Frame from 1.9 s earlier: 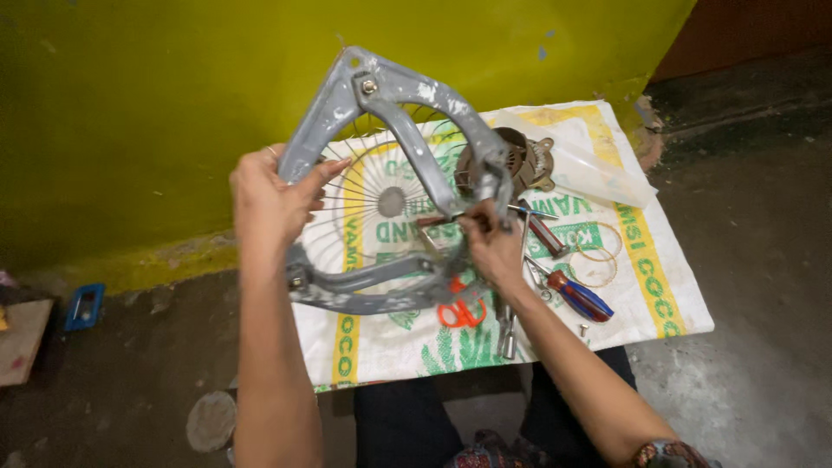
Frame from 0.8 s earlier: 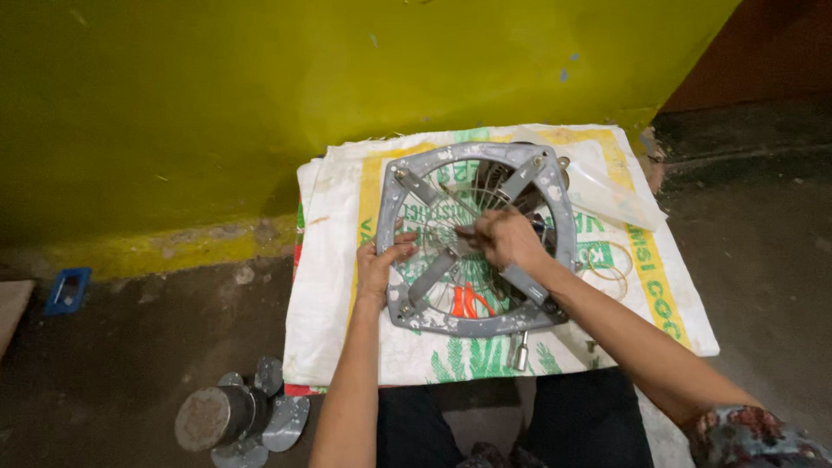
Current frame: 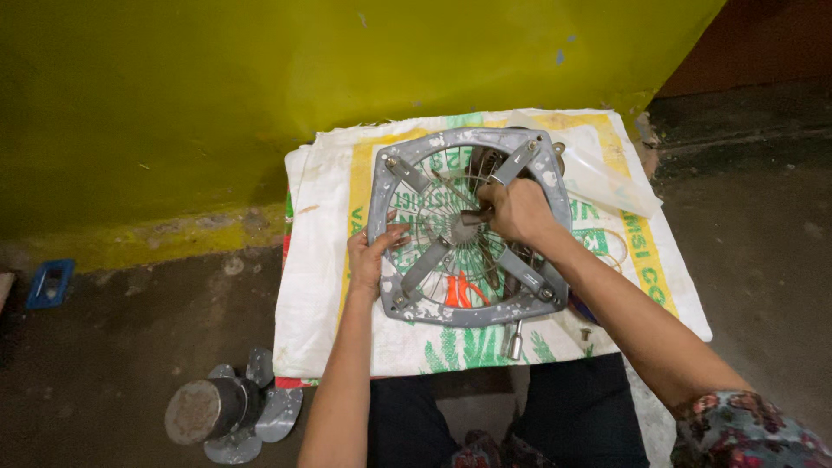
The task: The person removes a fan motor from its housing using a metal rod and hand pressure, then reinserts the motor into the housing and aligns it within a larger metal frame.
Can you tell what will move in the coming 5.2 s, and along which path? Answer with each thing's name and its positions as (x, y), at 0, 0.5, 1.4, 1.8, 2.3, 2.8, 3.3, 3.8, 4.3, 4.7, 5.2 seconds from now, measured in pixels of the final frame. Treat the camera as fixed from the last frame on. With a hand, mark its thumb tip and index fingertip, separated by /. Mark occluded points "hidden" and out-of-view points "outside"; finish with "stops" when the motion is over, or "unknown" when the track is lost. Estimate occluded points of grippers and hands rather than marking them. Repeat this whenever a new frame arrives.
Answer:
small brown piece of sandpaper: (474, 216) (463, 235) (470, 234) (461, 237) (452, 240) (451, 237) (444, 225) (433, 228) (419, 231) (458, 225) (464, 243)
right hand: (487, 218)/(485, 205) (474, 239)/(463, 225) (485, 241)/(462, 231) (476, 235)/(458, 228) (470, 245)/(453, 232) (468, 238)/(454, 231) (455, 229)/(447, 226) (452, 235)/(436, 234) (442, 243)/(431, 238) (473, 236)/(463, 224) (482, 252)/(464, 248)

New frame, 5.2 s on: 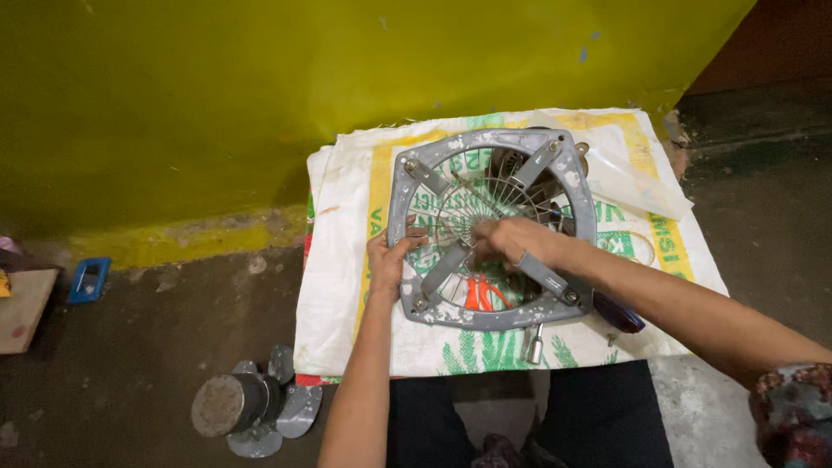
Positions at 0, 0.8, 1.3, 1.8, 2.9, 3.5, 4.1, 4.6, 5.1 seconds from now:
small brown piece of sandpaper: (480, 244) (490, 205) (479, 224) (471, 220) hidden hidden hidden hidden (444, 200)
right hand: (497, 254)/(479, 250) (503, 221)/(486, 203) (498, 240)/(483, 224) (488, 231)/(473, 220) (473, 243)/(460, 236) (478, 232)/(458, 224) (478, 241)/(461, 227) (466, 223)/(450, 203) (459, 225)/(452, 217)

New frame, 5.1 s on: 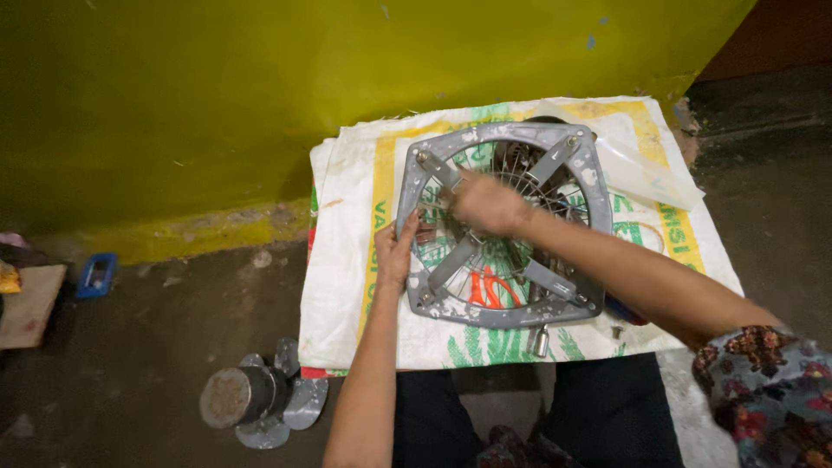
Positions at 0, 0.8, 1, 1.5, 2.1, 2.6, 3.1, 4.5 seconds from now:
gray metal fan frame with wire grille: (502, 225) (492, 223) (496, 223) (477, 220) (429, 220) (428, 196) (394, 179) (393, 182)
dark round motor housing with stator: (530, 155) (530, 155) (530, 155) (530, 155) (534, 143) (578, 97) (510, 196) (482, 223)
small brown piece of sandpaper: (447, 196) (481, 237) (499, 213) (575, 151) hidden hidden hidden (502, 204)
left hand: (415, 219)/(423, 216) (422, 228)/(418, 217) (423, 227)/(422, 220) (409, 234)/(404, 233) (366, 242)/(364, 243) (359, 229)/(362, 228) (366, 207)/(348, 226) (458, 186)/(456, 185)
right hand: (462, 221)/(456, 213) (504, 244)/(480, 232) (518, 232)/(495, 213) (584, 145)/(583, 152) (538, 186)/(542, 163) (576, 143)/(595, 124) (520, 243)/(536, 234) (510, 216)/(496, 198)

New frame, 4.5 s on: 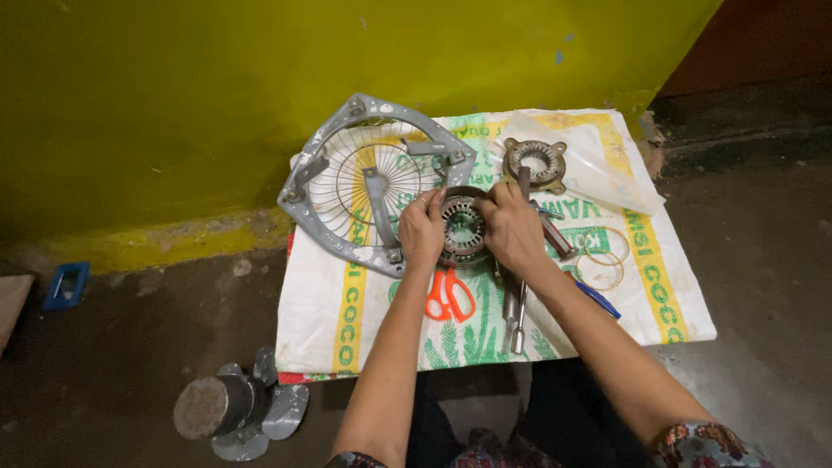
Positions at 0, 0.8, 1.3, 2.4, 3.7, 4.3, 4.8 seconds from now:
dark round motor housing with stator: (463, 226) (463, 227) (461, 230) (477, 217) stops
small brown piece of sandpaper: (482, 208) (483, 215) hidden (472, 233) stops
left hand: (440, 191)/(438, 190) (441, 193)/(441, 192) (444, 193)/(443, 193) (504, 192)/(471, 178) (496, 184)/(486, 178) stops
right hand: (490, 219)/(477, 203) (488, 228)/(486, 218) (479, 226)/(482, 221) (474, 253)/(465, 230) (478, 247)/(466, 239) (484, 248)/(471, 232) (467, 247)/(456, 238)

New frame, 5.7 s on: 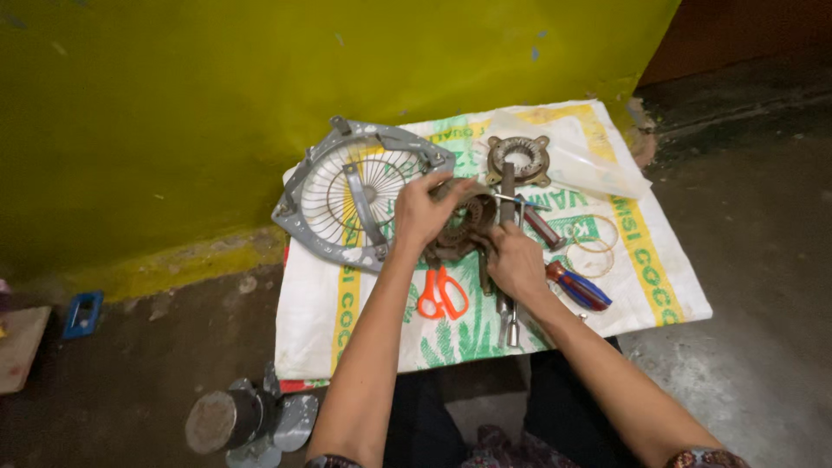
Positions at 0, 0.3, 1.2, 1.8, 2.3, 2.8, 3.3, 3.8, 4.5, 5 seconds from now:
left hand: (470, 186)/(448, 175) (475, 170)/(460, 170) (463, 170)/(451, 170) (470, 172)/(455, 171) (467, 170)/(453, 168) (477, 172)/(458, 170) (479, 172)/(461, 171) (482, 174)/(460, 173) (489, 179)/(464, 171) (492, 181)/(465, 172)
right hand: (489, 244)/(488, 234) (478, 248)/(489, 242) (475, 239)/(486, 231) (475, 235)/(484, 236) (475, 230)/(479, 229) (477, 241)/(480, 237) (476, 248)/(478, 239) (479, 241)/(484, 239) stops

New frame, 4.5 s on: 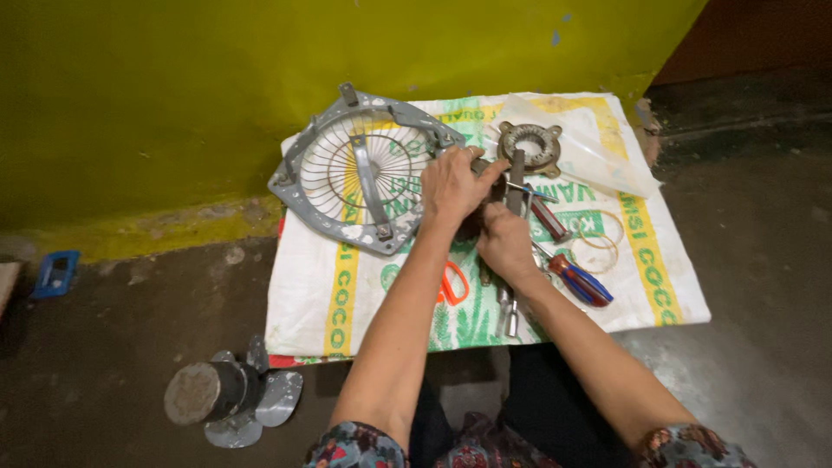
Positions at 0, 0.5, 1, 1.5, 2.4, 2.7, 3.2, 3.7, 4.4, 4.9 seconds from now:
small brown piece of sandpaper: hidden hidden hidden hidden (485, 220) (478, 233) (479, 234) (485, 223) (494, 206) (497, 204)
left hand: (507, 162)/(480, 152) (510, 164)/(482, 153) (514, 165)/(485, 155) (514, 164)/(486, 152) (483, 164)/(466, 153) (495, 171)/(470, 154) (496, 170)/(471, 157) (507, 174)/(483, 161) (499, 168)/(474, 159) (501, 169)/(474, 163)
right hand: (486, 226)/(488, 221) (491, 226)/(493, 222) (493, 230)/(498, 226) (493, 225)/(496, 221) (488, 234)/(487, 222) (483, 254)/(481, 235) (479, 255)/(478, 236) (495, 235)/(493, 226) (502, 234)/(496, 216) (511, 229)/(501, 207)

